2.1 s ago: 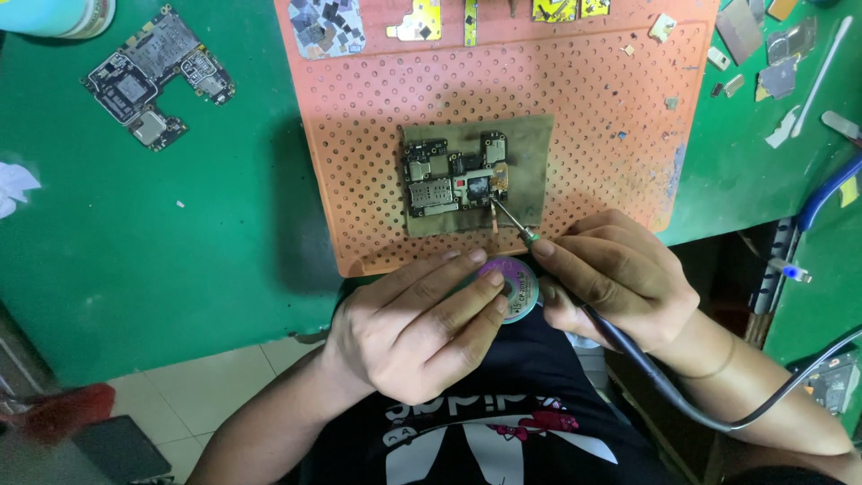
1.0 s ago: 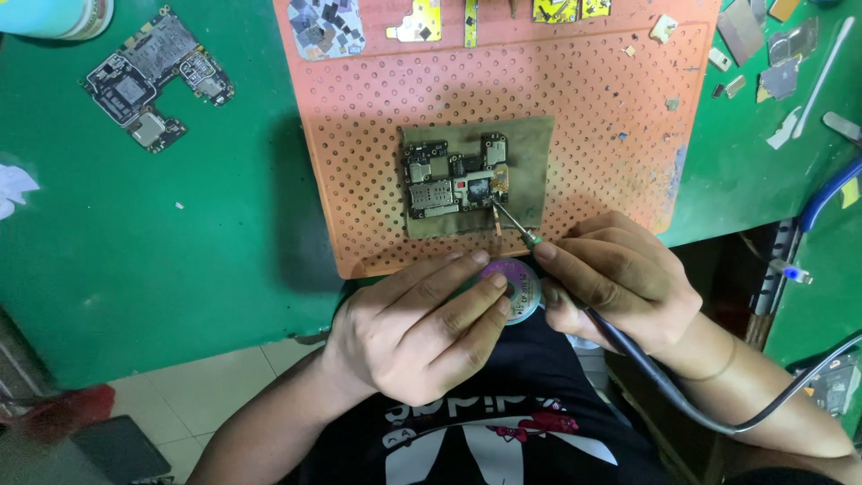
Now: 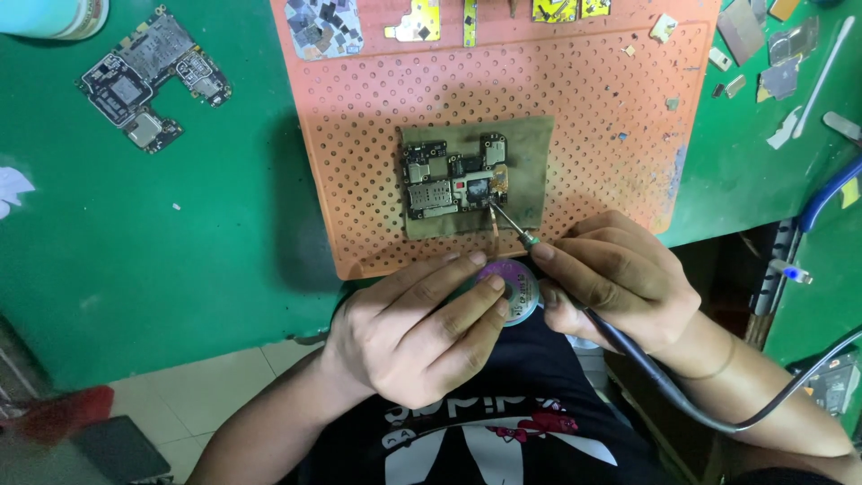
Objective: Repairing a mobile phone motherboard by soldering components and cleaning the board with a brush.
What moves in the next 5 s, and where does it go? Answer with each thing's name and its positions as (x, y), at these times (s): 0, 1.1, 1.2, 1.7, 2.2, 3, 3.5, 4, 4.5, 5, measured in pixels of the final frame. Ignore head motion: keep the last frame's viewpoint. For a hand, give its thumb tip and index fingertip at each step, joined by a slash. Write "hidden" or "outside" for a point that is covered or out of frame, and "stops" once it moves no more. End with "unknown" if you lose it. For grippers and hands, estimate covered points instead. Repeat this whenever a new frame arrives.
teal and purple desoldering wick spool: (509, 291) (510, 291) (509, 291) (506, 289) (507, 289) (506, 288) (507, 290) (507, 289) (507, 288) (499, 313)
green-handled soldering iron: (576, 290) (577, 289) (577, 290) (578, 292) (578, 291) (577, 290) (576, 290) (576, 289) (578, 290) (627, 296)
left hand: (504, 321)/(500, 311) (503, 322)/(502, 311) (500, 326)/(502, 311) (502, 321)/(502, 310) (503, 321)/(502, 310) (499, 328)/(500, 311) (496, 331)/(499, 309) (500, 330)/(504, 310) (500, 326)/(502, 311) (490, 345)/(487, 336)
right hand: (541, 296)/(538, 255) (546, 297)/(541, 254) (545, 299)/(538, 254) (544, 302)/(542, 256) (542, 301)/(540, 254) (542, 298)/(540, 256) (543, 299)/(539, 256) (542, 298)/(538, 254) (545, 305)/(540, 254) (589, 312)/(593, 252)

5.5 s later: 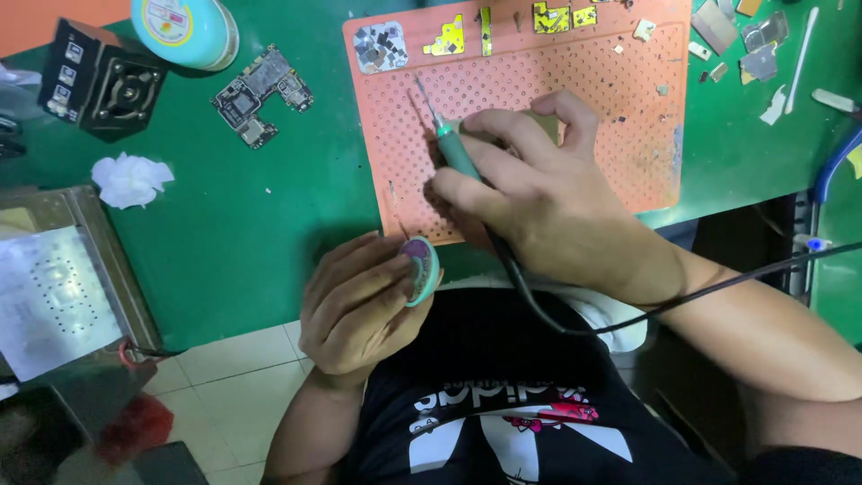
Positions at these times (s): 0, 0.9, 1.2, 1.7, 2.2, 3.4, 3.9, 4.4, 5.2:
teal and purple desoldering wick spool: (420, 271) (452, 271) (465, 254) (475, 252) (502, 237) (517, 229) stops
green-handled soldering iron: (471, 182) (590, 187) (594, 182) (561, 232) (575, 235) (598, 235) (599, 235) (593, 235) (592, 237)
phone motherboard with copper patch and red sticker: (495, 163) (518, 185) (519, 178) (496, 183) stops
left hand: (437, 276)/(408, 290) (461, 280)/(442, 284) (469, 268)/(458, 267) (482, 267)/(473, 260) (496, 254)/(499, 249) (507, 250)/(512, 247) stops
right hand: (442, 203)/(443, 187) (524, 237)/(546, 186) (522, 223)/(562, 178) (506, 234)/(541, 228) (549, 245)/(551, 245) (562, 233)/(566, 202) (567, 229)/(568, 201) (557, 226)/(559, 200) (557, 224)/(554, 201)

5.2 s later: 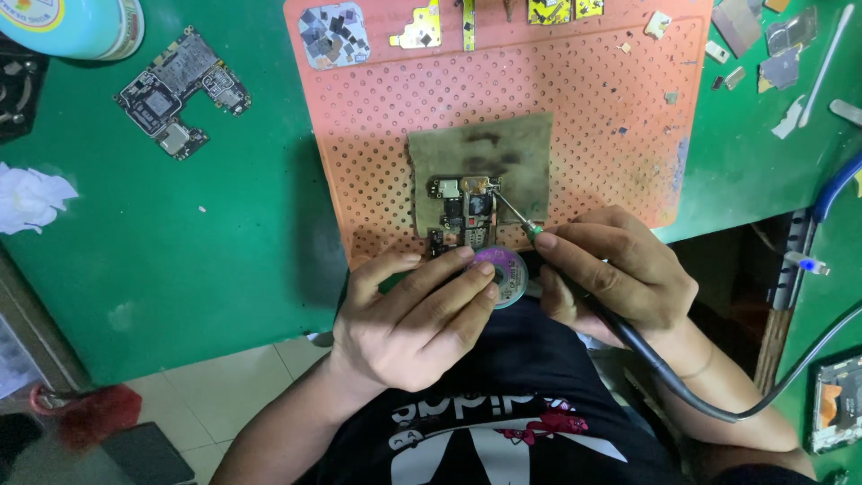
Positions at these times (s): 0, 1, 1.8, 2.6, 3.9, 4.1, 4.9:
teal and purple desoldering wick spool: (497, 276) (498, 278) (499, 278) (497, 278) (405, 329) (406, 328) (419, 323)
green-handled soldering iron: (582, 290) (581, 287) (583, 287) (581, 287) (613, 253) (571, 237) (562, 202)
phone motherboard with copper patch and red sticker: (463, 216) (463, 216) (463, 216) (463, 216) (463, 216) (494, 239) (483, 191)
left hand: (489, 300)/(491, 298) (487, 306)/(492, 300) (484, 309)/(494, 297) (482, 312)/(494, 298) (423, 326)/(387, 350) (426, 324)/(393, 347) (412, 323)/(396, 344)
right hand: (542, 270)/(540, 243) (539, 270)/(541, 241) (541, 269)/(542, 239) (546, 269)/(543, 241) (541, 266)/(563, 245) (452, 272)/(558, 219) (497, 218)/(533, 195)

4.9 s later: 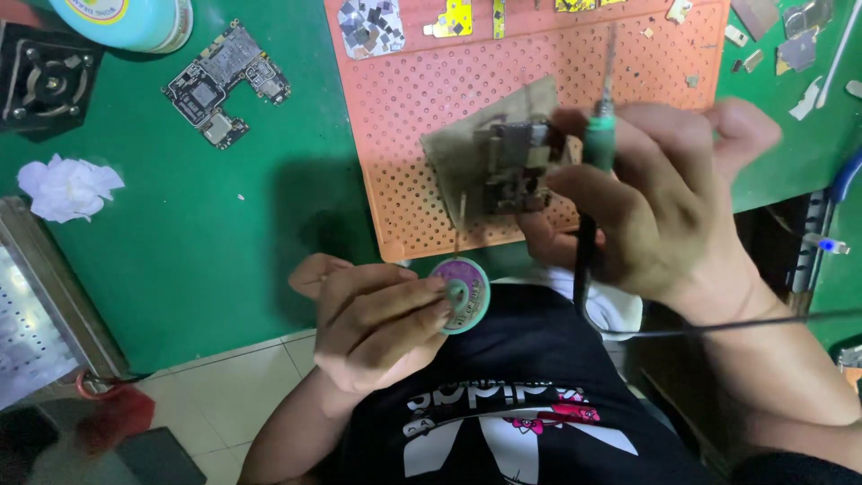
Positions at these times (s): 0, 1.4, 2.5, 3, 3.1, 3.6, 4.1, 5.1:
teal and purple desoldering wick spool: (458, 295) (517, 276) (515, 264) stops
green-handled soldering iron: (595, 175) (627, 269) (603, 272) stops
left hand: (449, 297)/(437, 314) (511, 312)/(517, 299) (502, 299)/(513, 285) stops
right hand: (530, 195)/(568, 169) (609, 289)/(599, 241) (565, 279)/(560, 233) (558, 276)/(555, 234) stops

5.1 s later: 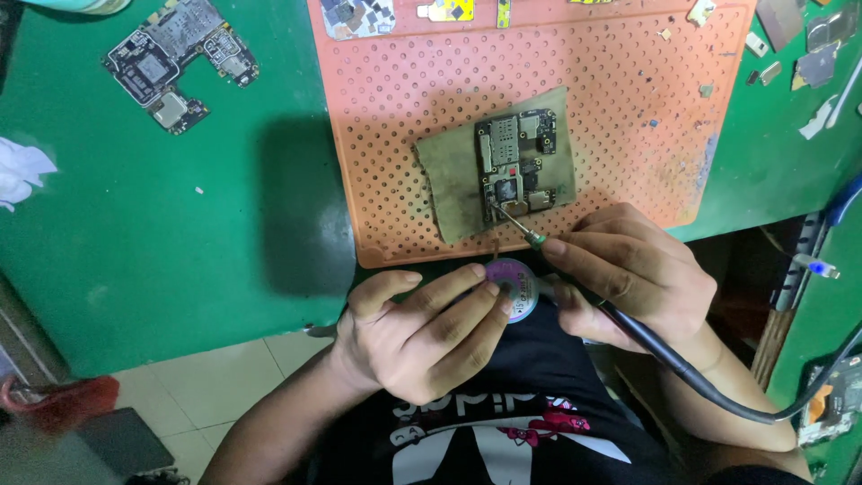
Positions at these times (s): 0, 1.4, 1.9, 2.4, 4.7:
teal and purple desoldering wick spool: (509, 290) (508, 291) (506, 293) (506, 293) (141, 258)
left hand: (490, 333)/(505, 311) (492, 331)/(508, 312) (485, 337)/(505, 315) (487, 336)/(506, 313) (175, 290)/(160, 269)

